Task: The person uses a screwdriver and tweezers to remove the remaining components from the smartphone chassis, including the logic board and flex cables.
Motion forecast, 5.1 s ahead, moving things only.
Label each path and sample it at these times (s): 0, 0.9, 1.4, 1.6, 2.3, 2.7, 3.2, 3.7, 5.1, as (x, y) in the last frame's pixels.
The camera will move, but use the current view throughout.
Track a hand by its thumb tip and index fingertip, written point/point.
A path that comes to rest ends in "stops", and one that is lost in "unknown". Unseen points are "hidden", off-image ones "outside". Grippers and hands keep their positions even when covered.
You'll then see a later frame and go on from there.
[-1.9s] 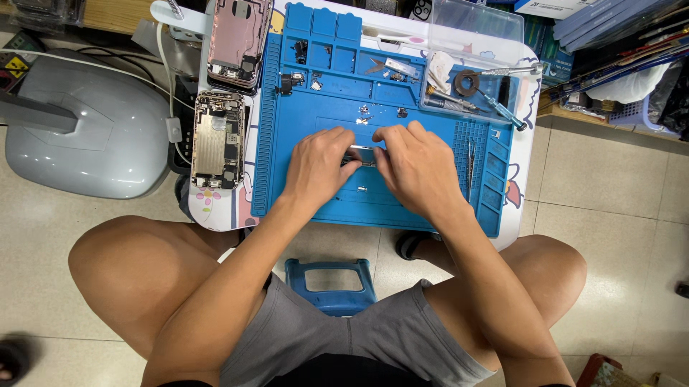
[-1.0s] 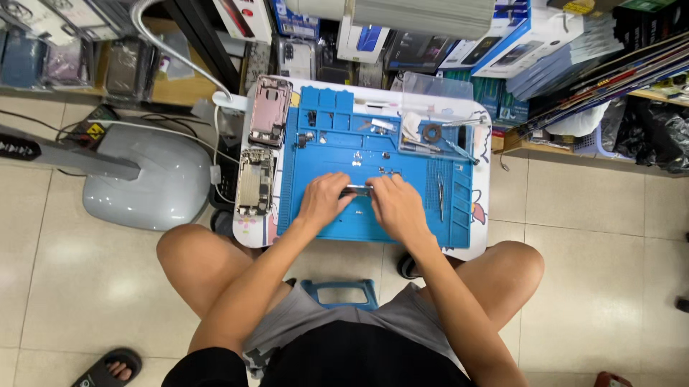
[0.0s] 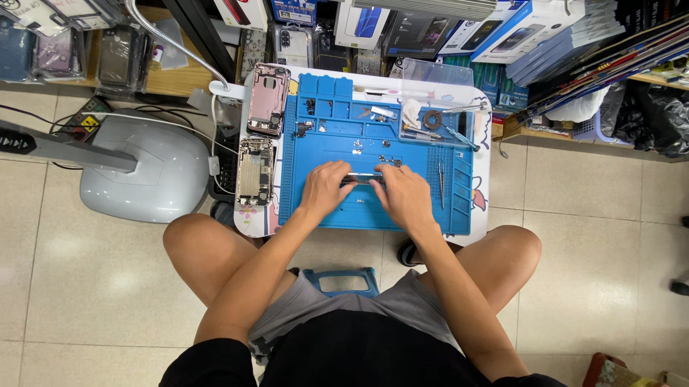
silver screwdriver with dark grip: hidden (396, 186) (406, 191) (401, 189) (421, 187) (490, 129) (470, 123) (469, 125) (462, 129)
curved metal tweezers: (441, 185) (441, 185) (441, 185) (441, 185) (441, 185) (441, 185) (441, 185) (441, 185) (428, 180)
right hand: (375, 181)/(378, 171) (385, 187)/(390, 184) (396, 191)/(396, 186) (393, 188)/(389, 182) (415, 190)/(411, 181) (486, 131)/(488, 121) (465, 125)/(464, 118) (470, 127)/(468, 116) (432, 191)/(438, 191)

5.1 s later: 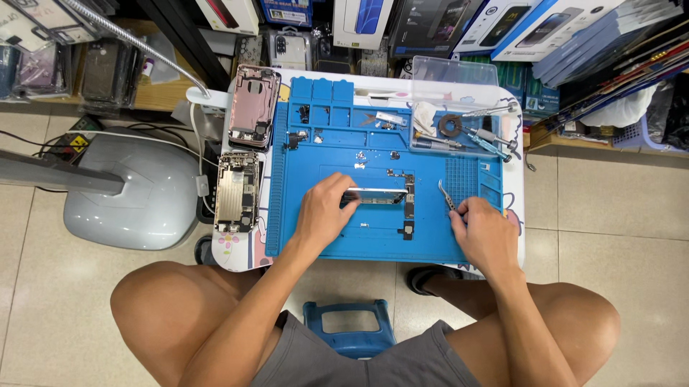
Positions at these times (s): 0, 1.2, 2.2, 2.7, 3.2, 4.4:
curved metal tweezers: (449, 201) (418, 215) (375, 215) stops
right hand: (453, 214)/(461, 215) (413, 214)/(405, 211) (378, 215)/(372, 214) (376, 216)/(370, 214) (376, 216)/(371, 214) (379, 213)/(375, 210)

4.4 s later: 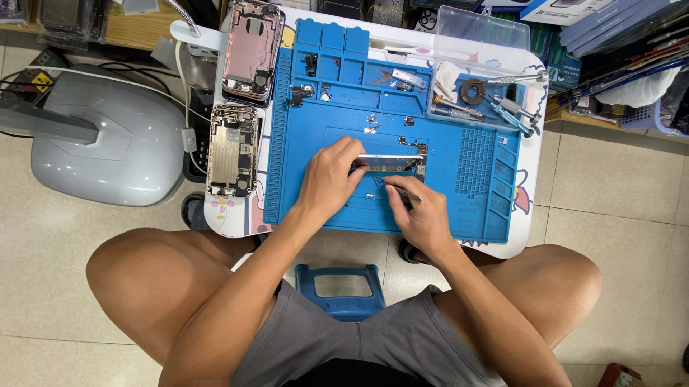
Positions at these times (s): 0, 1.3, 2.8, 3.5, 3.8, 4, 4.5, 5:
curved metal tweezers: (401, 190) (399, 190) (400, 191) (398, 192) (398, 190) (398, 190) (398, 190) (475, 134)
right hand: (390, 184)/(386, 181) (388, 186)/(383, 181) (387, 184)/(383, 181) (386, 186)/(381, 183) (388, 184)/(383, 181) (388, 184)/(383, 182) (387, 184)/(381, 182) (455, 122)/(448, 121)

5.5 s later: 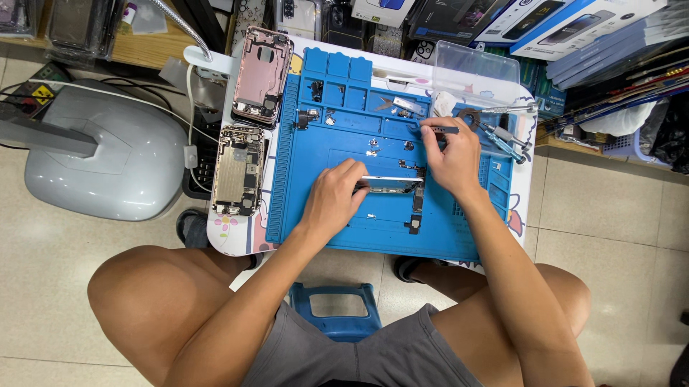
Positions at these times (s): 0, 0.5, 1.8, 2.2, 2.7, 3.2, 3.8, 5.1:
blue screwdriver: (502, 144) (502, 144) (502, 144) (502, 144) (501, 143) (509, 142) (413, 180) hidden
curved metal tweezers: (437, 129) (434, 130) (470, 204) (468, 199) stops
right hand: (426, 125)/(422, 124) (424, 126)/(420, 126) (456, 232)/(460, 203) (488, 196)/(486, 182) (515, 153)/(516, 165) (529, 142)/(530, 138) (397, 177)/(404, 179) (390, 177)/(384, 170)

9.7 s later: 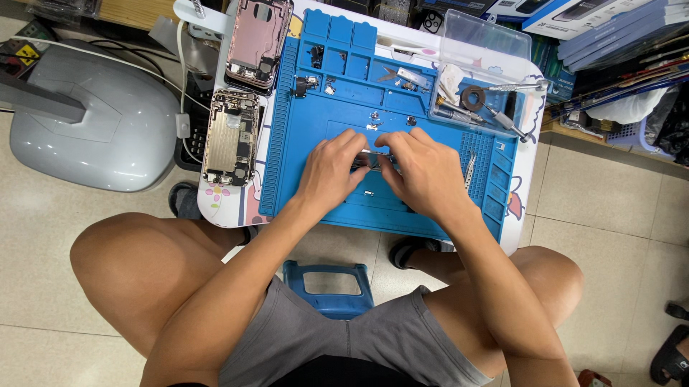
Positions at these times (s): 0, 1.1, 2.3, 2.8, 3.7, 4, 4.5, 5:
smartphone chassis with silver edge: (371, 159) (390, 163) stops
blue screwdriver: hidden (415, 185) (394, 189) (394, 188) hidden hidden (411, 193) (526, 108)
right hand: (383, 155)/(380, 144) (422, 191)/(417, 180) (398, 186)/(399, 186) (400, 188)/(398, 185) (404, 192)/(388, 186) (405, 193)/(388, 186) (404, 192)/(396, 186) (520, 111)/(518, 101)

